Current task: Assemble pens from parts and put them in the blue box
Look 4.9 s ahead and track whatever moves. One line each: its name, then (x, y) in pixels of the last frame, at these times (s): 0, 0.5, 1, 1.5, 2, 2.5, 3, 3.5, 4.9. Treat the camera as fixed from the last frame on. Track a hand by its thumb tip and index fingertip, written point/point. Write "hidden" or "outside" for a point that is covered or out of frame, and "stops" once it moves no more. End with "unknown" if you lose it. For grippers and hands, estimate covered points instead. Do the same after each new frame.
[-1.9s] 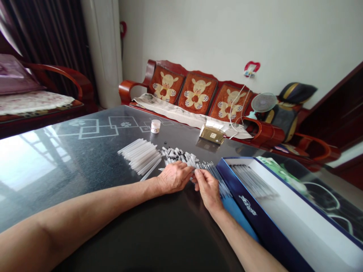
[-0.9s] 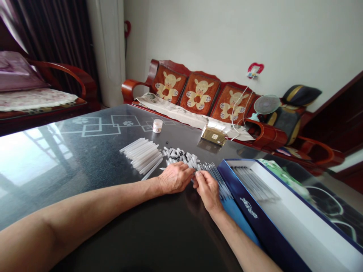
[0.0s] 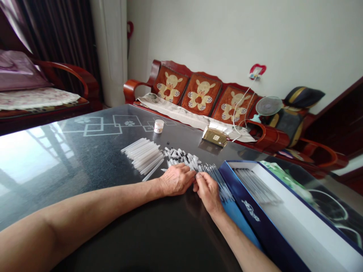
translucent white pen: (195, 173) (195, 160) (185, 153) (188, 162) (195, 170) (198, 174) (196, 175) (195, 175) (275, 177)
translucent pen cap: hidden hidden hidden (193, 178) (209, 169) (206, 172) (202, 173) (200, 174) hidden
left hand: (194, 179)/(192, 178) (198, 173)/(198, 172) (189, 156)/(191, 157) (188, 169)/(191, 171) (195, 173)/(198, 169) (196, 176)/(198, 180) (195, 176)/(191, 185) (195, 177)/(191, 182) (193, 177)/(199, 166)
right hand: (197, 173)/(195, 181) (213, 168)/(206, 175) (203, 173)/(196, 175) (195, 178)/(193, 177) (211, 170)/(208, 166) (211, 168)/(210, 167) (206, 170)/(204, 168) (204, 171)/(202, 169) (281, 184)/(273, 182)

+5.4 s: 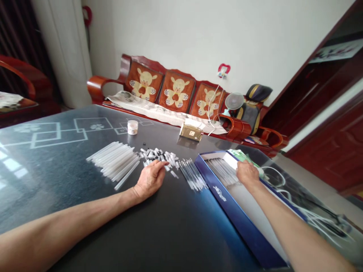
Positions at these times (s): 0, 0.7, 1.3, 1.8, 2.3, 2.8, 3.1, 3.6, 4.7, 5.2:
translucent white pen barrel: (127, 175) (135, 179) (141, 183) (171, 158) (170, 166) (172, 168) (175, 169) (172, 166) (173, 167) (171, 159)
thin ink refill: hidden hidden hidden hidden hidden hidden (188, 165) (203, 160) (180, 166) hidden
left hand: (163, 168)/(169, 164) (127, 174)/(128, 175) (137, 180)/(138, 184) (167, 165)/(175, 158) (170, 171)/(172, 168) (170, 173)/(174, 168) (175, 172)/(176, 167) (174, 168)/(172, 166) (175, 170)/(179, 165) (170, 164)/(176, 156)
right hand: (241, 167)/(239, 167) (172, 181)/(163, 178) (188, 172)/(183, 167) (194, 170)/(189, 167) (187, 174)/(188, 179) (190, 176)/(190, 181) (193, 171)/(192, 170) (202, 157)/(197, 157) (186, 163)/(182, 163) (185, 164)/(183, 162)

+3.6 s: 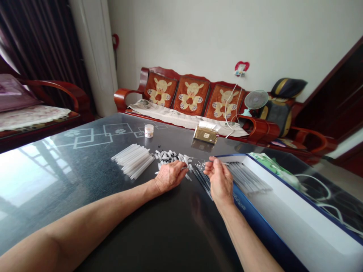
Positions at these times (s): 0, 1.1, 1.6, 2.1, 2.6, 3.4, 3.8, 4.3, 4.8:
translucent white pen barrel: (184, 168) (186, 168) (184, 160) (163, 143) (161, 142) (169, 149) (179, 160) stops
thin ink refill: (217, 162) (193, 167) hidden hidden hidden hidden hidden hidden hidden
small dark pen tip: hidden hidden hidden hidden (177, 156) (181, 154) (184, 161) stops
left hand: (186, 170)/(185, 168) (188, 172)/(191, 167) (183, 165)/(188, 158) (163, 145)/(167, 139) (162, 144)/(166, 139) (169, 151)/(174, 146) (181, 161)/(184, 164) (182, 164)/(186, 163) (182, 162)/(186, 161)
right hand: (215, 159)/(210, 159) (198, 165)/(194, 165) (197, 166)/(196, 164) (191, 174)/(186, 172) (180, 159)/(176, 157) (181, 156)/(181, 155) (183, 163)/(185, 161) (187, 162)/(186, 160) (187, 161)/(187, 159)

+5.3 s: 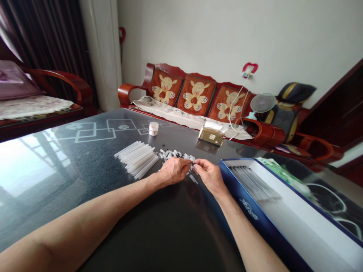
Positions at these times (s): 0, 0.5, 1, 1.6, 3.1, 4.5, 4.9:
right hand: (194, 166)/(193, 163) (193, 167)/(192, 164) (192, 167)/(192, 164) (196, 164)/(194, 168) (197, 160)/(195, 175) (195, 163)/(193, 170) (196, 160)/(193, 167)

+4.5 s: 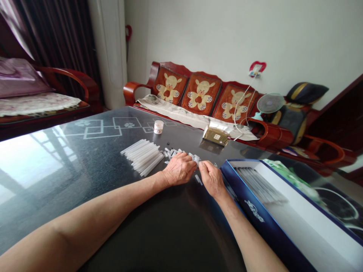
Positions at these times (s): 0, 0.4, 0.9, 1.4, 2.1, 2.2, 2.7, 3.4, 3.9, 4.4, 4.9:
translucent white pen barrel: (196, 164) (195, 162) (187, 153) (189, 152) (189, 156) (191, 158) (195, 161) (196, 165) (195, 166) (196, 165) (216, 165)
translucent pen cap: (199, 180) (199, 180) (199, 180) (199, 180) (201, 169) (202, 164) (205, 159) (204, 161) (200, 163) (200, 164) hidden
left hand: (196, 167)/(192, 169) (197, 166)/(196, 164) (190, 144)/(191, 151) (191, 142)/(192, 151) (195, 155)/(196, 164) (196, 155)/(197, 165) (198, 159)/(199, 169) (198, 165)/(199, 172) (197, 165)/(195, 173) (194, 166)/(189, 170) (198, 159)/(200, 149)

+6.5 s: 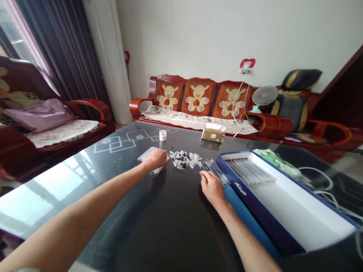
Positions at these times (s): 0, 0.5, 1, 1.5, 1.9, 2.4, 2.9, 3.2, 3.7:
translucent white pen barrel: (159, 168) (159, 171) (160, 172) (183, 170) (184, 163) (190, 166) (189, 163) (189, 166) (190, 167)
thin ink refill: hidden hidden hidden hidden hidden (206, 168) (207, 160) (203, 163) (199, 167)
left hand: (165, 159)/(164, 160) (169, 164)/(166, 164) (170, 165)/(168, 167) (185, 166)/(189, 162) (185, 165)/(187, 162) (186, 169)/(194, 163) (189, 167)/(192, 161) (191, 169)/(191, 166) (191, 170)/(190, 168)
right hand: (206, 176)/(201, 173) (201, 179)/(196, 177) (201, 179)/(196, 176) (202, 179)/(197, 176) (206, 176)/(201, 173) (208, 172)/(210, 176) (209, 165)/(207, 161) (206, 162)/(204, 160) (205, 163)/(200, 165)

